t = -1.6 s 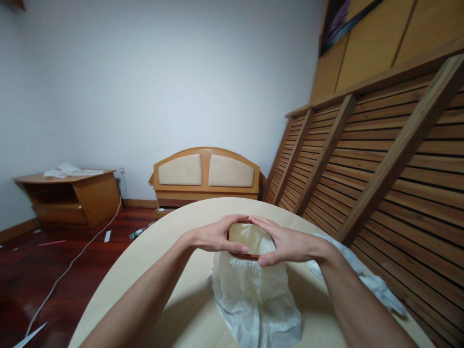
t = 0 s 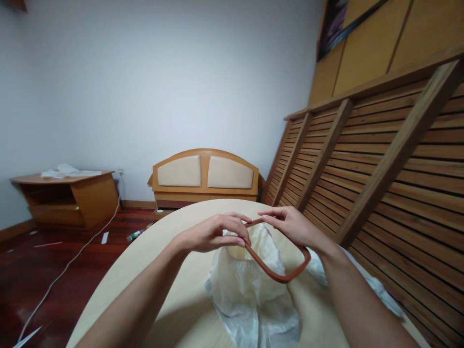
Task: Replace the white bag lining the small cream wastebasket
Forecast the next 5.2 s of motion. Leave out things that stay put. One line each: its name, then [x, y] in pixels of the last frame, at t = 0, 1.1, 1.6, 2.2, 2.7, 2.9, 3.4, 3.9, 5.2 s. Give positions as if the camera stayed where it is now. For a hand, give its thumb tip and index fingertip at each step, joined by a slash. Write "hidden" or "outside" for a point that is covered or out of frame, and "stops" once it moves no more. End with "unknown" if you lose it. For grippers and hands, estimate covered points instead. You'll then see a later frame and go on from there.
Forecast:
brown square rim ring: [277, 249] [261, 225] [268, 231] [260, 232] [257, 234] stops
left hand: [247, 246]/[251, 250] [248, 237]/[267, 235] [250, 237]/[260, 241] [239, 237]/[242, 239] [234, 237]/[238, 238] [235, 238]/[239, 238] [234, 245]/[237, 242] [234, 241]/[237, 239] [240, 217]/[239, 219]
right hand: [261, 216]/[255, 215] [269, 212]/[269, 219] [270, 216]/[272, 224] [267, 223]/[265, 227] [267, 226]/[262, 229] [266, 226]/[261, 231] [263, 222]/[267, 234] [261, 220]/[265, 232] [261, 219]/[258, 224]

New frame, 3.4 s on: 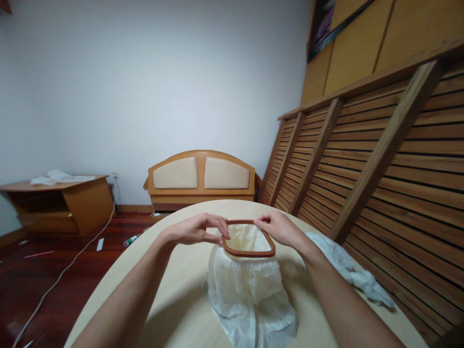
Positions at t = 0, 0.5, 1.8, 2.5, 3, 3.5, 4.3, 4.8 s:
left hand: [225, 245]/[229, 242] [225, 241]/[229, 239] [232, 218]/[232, 219] [234, 219]/[234, 224] [235, 222]/[237, 215] [240, 253]/[245, 220] [241, 263]/[245, 221] [240, 266]/[244, 222]
right hand: [256, 221]/[260, 233] [253, 220]/[258, 231] [253, 218]/[251, 223] [252, 220]/[254, 230] [250, 225]/[246, 220] [254, 260]/[241, 220] unknown

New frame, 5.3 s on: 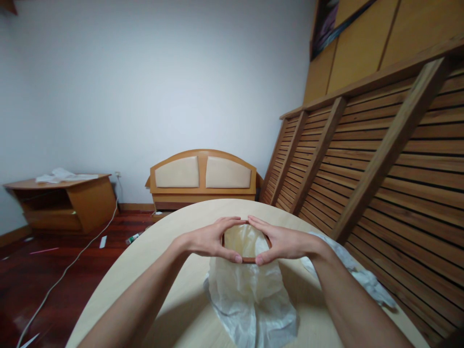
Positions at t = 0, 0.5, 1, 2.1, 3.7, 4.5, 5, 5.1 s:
brown square rim ring: [247, 242] [245, 241] [243, 243] [246, 227] [244, 217] stops
small cream wastebasket: [247, 266] [247, 266] [244, 267] [245, 250] [243, 239] stops
white plastic liner bag: [250, 288] [250, 288] [248, 290] [248, 271] [243, 248] stops
left hand: [242, 267]/[246, 221] [243, 266]/[246, 219] [241, 270]/[245, 219] [244, 249]/[237, 210] [239, 267]/[224, 229] [239, 257]/[226, 229] [239, 259]/[229, 229] [240, 263]/[231, 233]
right hand: [256, 269]/[245, 218] [250, 273]/[244, 218] [248, 278]/[240, 219] [248, 252]/[242, 220] [249, 270]/[250, 242] [246, 249]/[256, 230] [244, 253]/[260, 228] [244, 256]/[256, 231]

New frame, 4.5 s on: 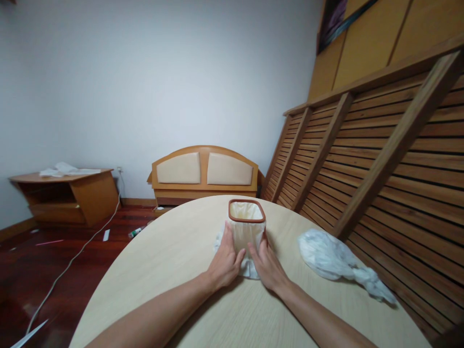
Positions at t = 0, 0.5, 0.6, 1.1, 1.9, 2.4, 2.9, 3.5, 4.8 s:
brown square rim ring: [247, 211] [247, 211] [247, 211] [247, 211] [247, 211] [247, 211] [247, 211] [245, 205] [273, 179]
small cream wastebasket: [246, 232] [246, 232] [246, 232] [246, 232] [246, 232] [246, 232] [246, 232] [244, 227] [273, 200]
white plastic liner bag: [245, 243] [245, 241] [245, 241] [245, 240] [245, 240] [244, 240] [244, 239] [244, 241] [270, 207]
left hand: [243, 250]/[230, 223] [243, 252]/[233, 223] [243, 256]/[235, 227] [244, 271]/[238, 240] [239, 257]/[224, 224] [239, 261]/[232, 234] [237, 258]/[230, 228] [237, 246]/[225, 223] [243, 261]/[242, 246]
right hand: [250, 243]/[260, 224] [248, 247]/[265, 222] [248, 250]/[260, 225] [251, 257]/[253, 254] [250, 252]/[264, 231] [247, 259]/[254, 240] [247, 257]/[254, 240] [243, 221]/[249, 206] [266, 188]/[272, 187]

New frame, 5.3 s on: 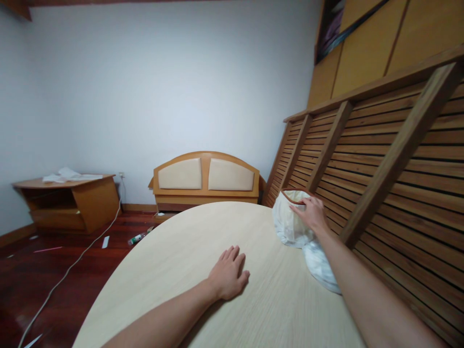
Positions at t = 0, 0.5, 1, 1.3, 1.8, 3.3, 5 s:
brown square rim ring: [297, 197] [299, 206] [301, 207] [307, 209] [307, 209] [304, 208] [259, 236]
small cream wastebasket: [294, 217] [296, 223] [298, 224] [304, 226] [304, 226] [299, 225] [261, 264]
white plastic liner bag: [291, 222] [292, 228] [293, 230] [300, 231] [300, 231] [294, 230] [266, 285]
left hand: [248, 274]/[245, 256] [248, 274]/[246, 257] [248, 276]/[246, 259] [249, 278]/[246, 259] stops
right hand: [290, 204]/[297, 204] [294, 213]/[301, 212] [291, 218]/[295, 208] [256, 260]/[256, 242] [253, 291]/[251, 262] [295, 216]/[296, 208] [250, 247]/[247, 253]

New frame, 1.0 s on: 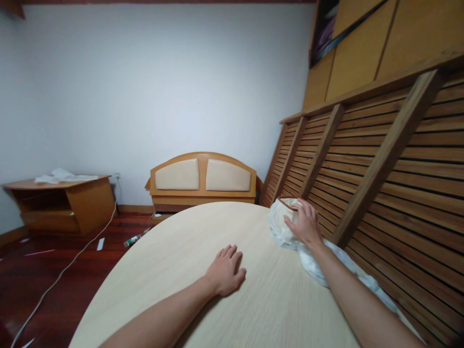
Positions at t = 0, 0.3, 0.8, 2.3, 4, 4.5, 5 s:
brown square rim ring: [294, 205] [300, 207] [300, 207] [298, 206] [254, 232] [257, 227] [273, 197]
small cream wastebasket: [291, 221] [297, 223] [297, 223] [293, 222] [255, 257] [256, 253] [257, 253]
white plastic liner bag: [287, 227] [294, 228] [294, 228] [289, 227] [261, 277] [262, 275] [261, 269]
right hand: [285, 215]/[289, 206] [252, 256]/[252, 239] [249, 285]/[247, 258] [289, 213]/[290, 206] [245, 242]/[243, 247] [251, 227]/[246, 230] [271, 205]/[267, 204]

